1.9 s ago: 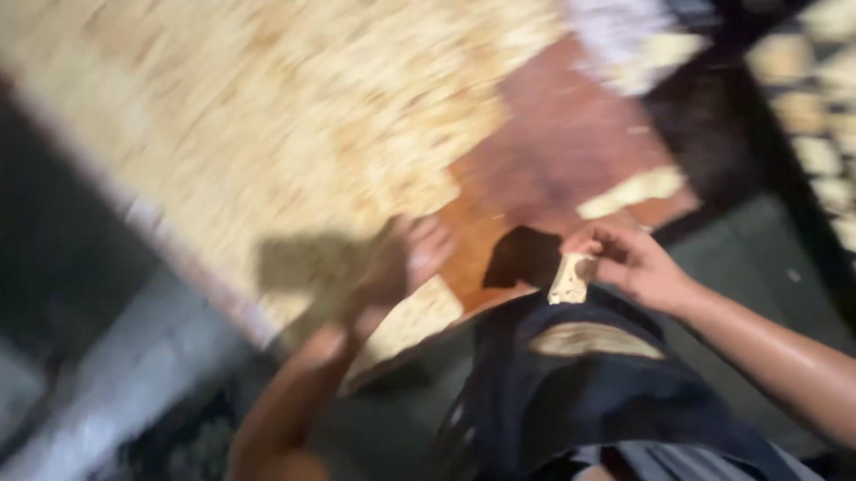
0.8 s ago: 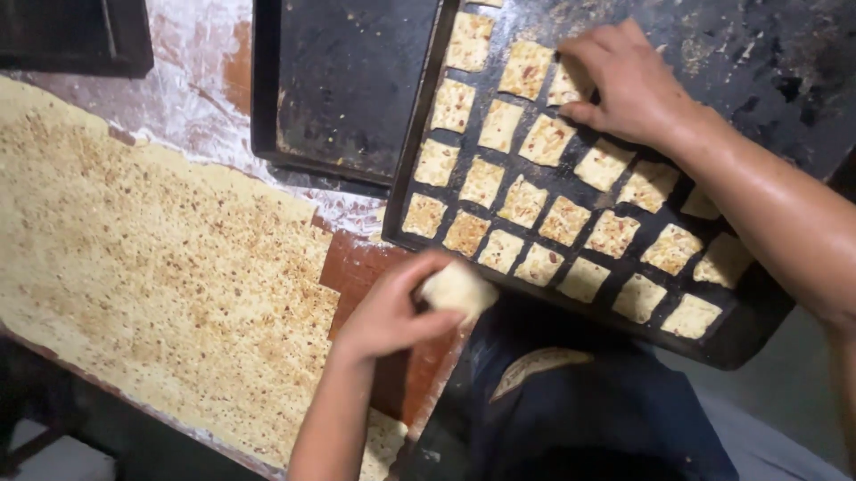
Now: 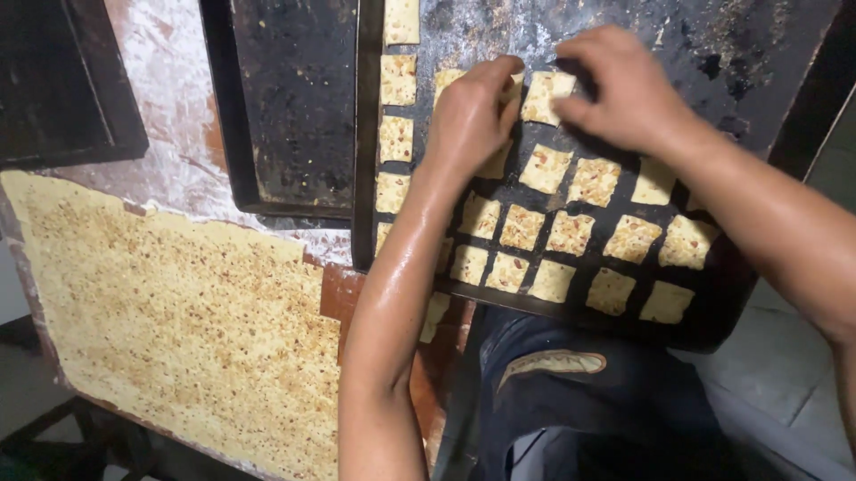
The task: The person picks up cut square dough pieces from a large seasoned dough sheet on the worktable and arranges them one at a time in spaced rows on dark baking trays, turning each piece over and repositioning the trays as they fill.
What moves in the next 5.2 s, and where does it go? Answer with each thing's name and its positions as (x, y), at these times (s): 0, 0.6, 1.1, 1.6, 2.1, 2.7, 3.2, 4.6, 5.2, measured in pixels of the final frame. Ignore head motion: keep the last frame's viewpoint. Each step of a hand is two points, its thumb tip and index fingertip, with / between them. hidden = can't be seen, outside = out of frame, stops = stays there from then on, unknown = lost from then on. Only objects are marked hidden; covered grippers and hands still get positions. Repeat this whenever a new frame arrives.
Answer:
seasoned dough square: (515, 87) (502, 95) (537, 58) stops
seasoned dough square: (547, 98) (540, 100) (631, 34) stops
seasoned dough square: hidden hidden hidden hidden hidden hidden (327, 376) hidden (713, 65)
left hand: (505, 102)/(520, 66) (476, 105)/(497, 61) (457, 92)/(478, 59) (442, 109)/(456, 51) (287, 390)/(260, 381) (307, 465)/(289, 459) (302, 463)/(287, 454) (349, 468)/(346, 441) (459, 411)/(452, 384)
right hand: (557, 105)/(560, 53) (543, 139)/(540, 70) (544, 186)/(528, 132) (542, 188)/(532, 128) (506, 231)/(500, 192) (343, 393)/(341, 374) (329, 386)/(333, 368) (564, 233)/(557, 219) (711, 91)/(710, 18)

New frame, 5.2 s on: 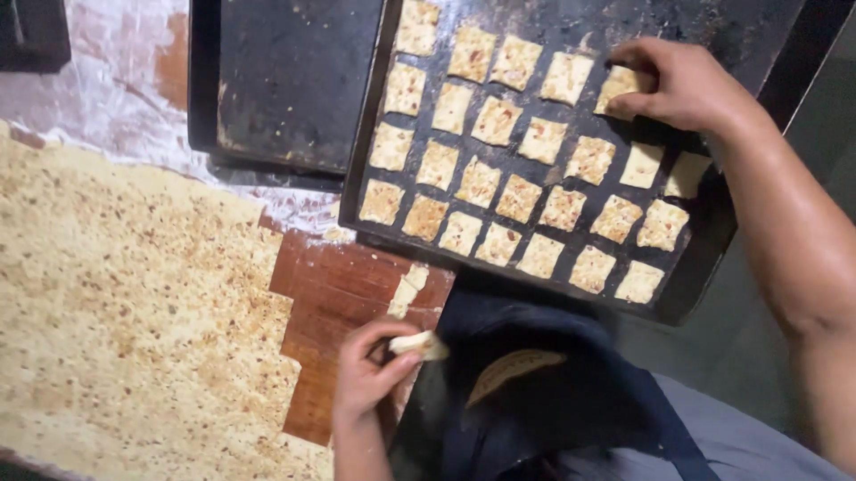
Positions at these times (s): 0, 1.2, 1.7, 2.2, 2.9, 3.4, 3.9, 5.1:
seasoned dough square: (621, 91) hidden hidden hidden hidden hidden hidden outside
seasoned dough square: (417, 345) (703, 66) (686, 70) hidden hidden hidden hidden (778, 1)
seasoned dough square: hidden hidden hidden hidden hidden hidden (330, 382) outside
seasoned dough square: hidden hidden hidden hidden (323, 417) outside (303, 477) (313, 302)
left hand: (416, 354)/(412, 331) (636, 67)/(667, 28) (634, 71)/(660, 34) (282, 387)/(270, 376) (328, 424)/(317, 397) outside outside/(290, 479) (311, 310)/(294, 292)
right hand: (618, 109)/(620, 57) (681, 94)/(692, 45) (680, 107)/(690, 48) unknown

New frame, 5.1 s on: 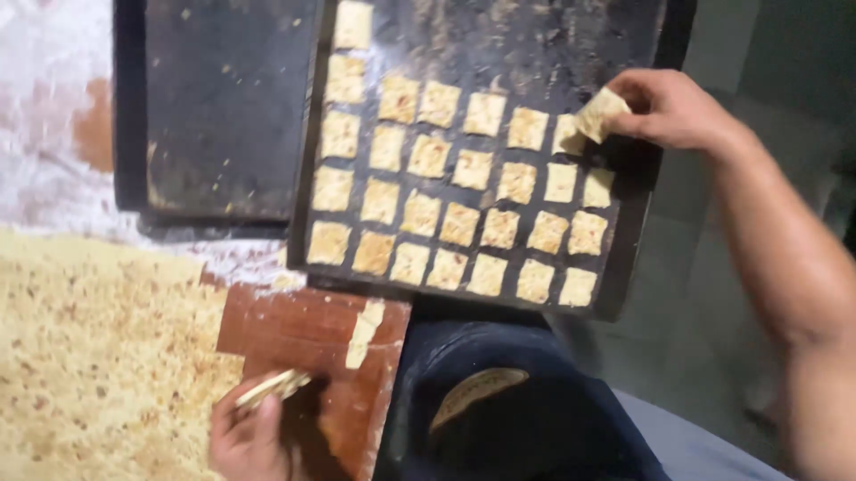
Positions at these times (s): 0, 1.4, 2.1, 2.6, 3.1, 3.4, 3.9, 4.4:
seasoned dough square: (602, 114) (669, 81) stops
seasoned dough square: (272, 389) (463, 43) (445, 65) hidden hidden hidden hidden hidden
left hand: (270, 397)/(254, 382) (453, 39)/(463, 2) (244, 320)/(227, 299) outside outside outside outside outside
right hand: (606, 121)/(601, 94) (578, 97)/(578, 58) (454, 87)/(441, 37) unknown

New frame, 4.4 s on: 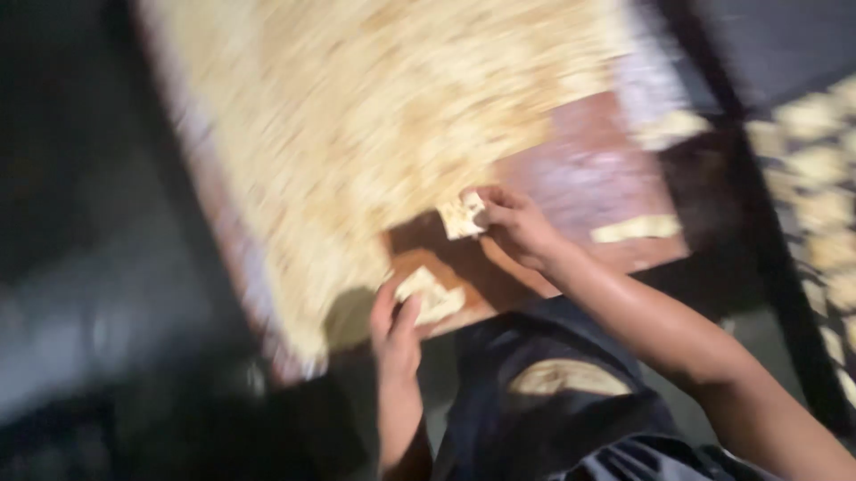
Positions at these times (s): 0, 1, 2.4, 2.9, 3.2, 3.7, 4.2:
seasoned dough square: (461, 215) outside hidden hidden hidden hidden hidden
seasoned dough square: (420, 290) (783, 218) outside hidden hidden hidden hidden
plain dough edge scrap: (448, 302) (448, 302) (448, 302) (448, 302) (448, 302) (578, 298) (599, 335)
left hand: (418, 297)/(410, 274) outside outside (755, 230)/(759, 210) (541, 265)/(537, 245) (566, 279)/(560, 260) (572, 287)/(564, 265)
right hand: (486, 217)/(476, 192) outside outside outside (635, 289)/(617, 267) (604, 304)/(592, 272) (627, 320)/(614, 308)

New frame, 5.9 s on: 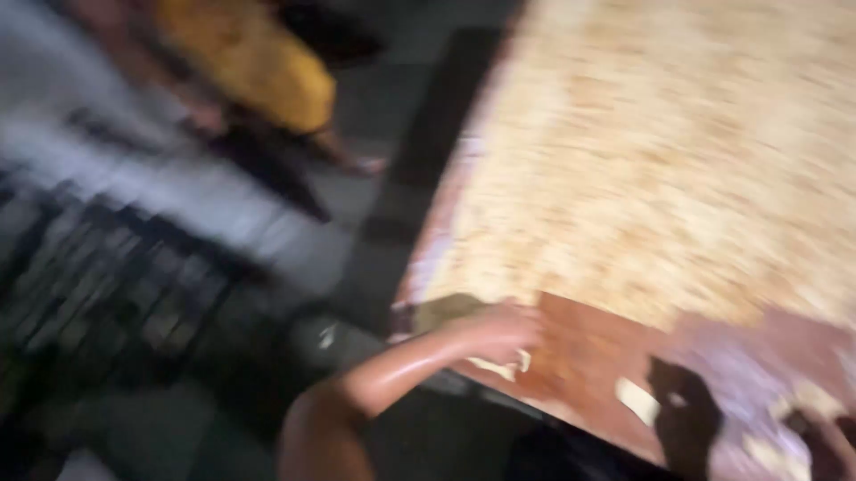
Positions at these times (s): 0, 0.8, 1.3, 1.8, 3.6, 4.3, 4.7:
seasoned dough square: (516, 358) outside outside outside hidden hidden hidden
seasoned dough square: hidden hidden hidden hidden hidden (650, 267) (711, 302)
left hand: (514, 356)/(520, 349) outside outside outside outside (600, 309)/(604, 291) (663, 258)/(694, 243)
right hand: (809, 411)/(811, 414) outside outside outside unknown

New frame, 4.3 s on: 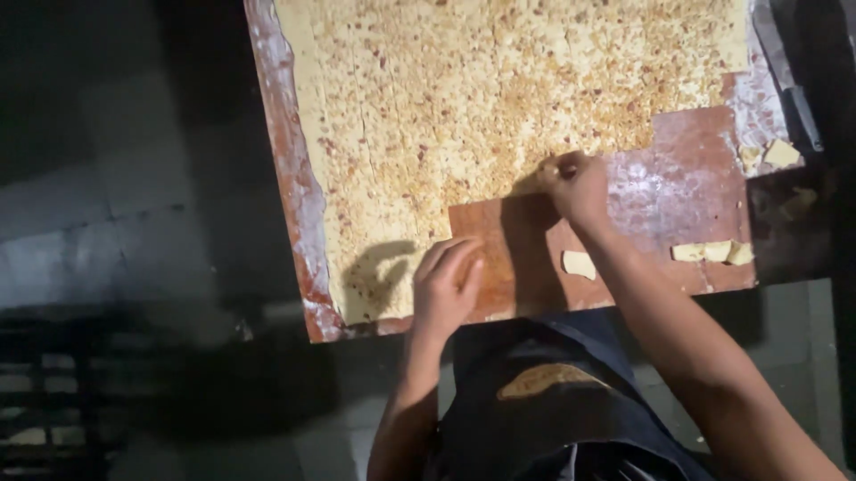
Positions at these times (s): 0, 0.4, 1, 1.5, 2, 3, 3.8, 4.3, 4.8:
seasoned dough square: (551, 174) (602, 204) outside outside outside hidden hidden hidden hidden
seasoned dough square: hidden (544, 173) (540, 165) outside outside outside hidden hidden hidden
seasoned dough square: hidden hidden hidden hidden hidden hidden (803, 146) (724, 121) outside
left hand: (476, 254)/(475, 235) (547, 171)/(574, 146) (540, 161)/(549, 154) outside outside (833, 163)/(845, 136) (678, 288)/(678, 262) (605, 275)/(607, 250) (677, 134)/(706, 129)
right hand: (546, 168)/(555, 166) (613, 203)/(614, 190) outside outside outside outside outside (704, 115)/(718, 115) (828, 163)/(845, 142)

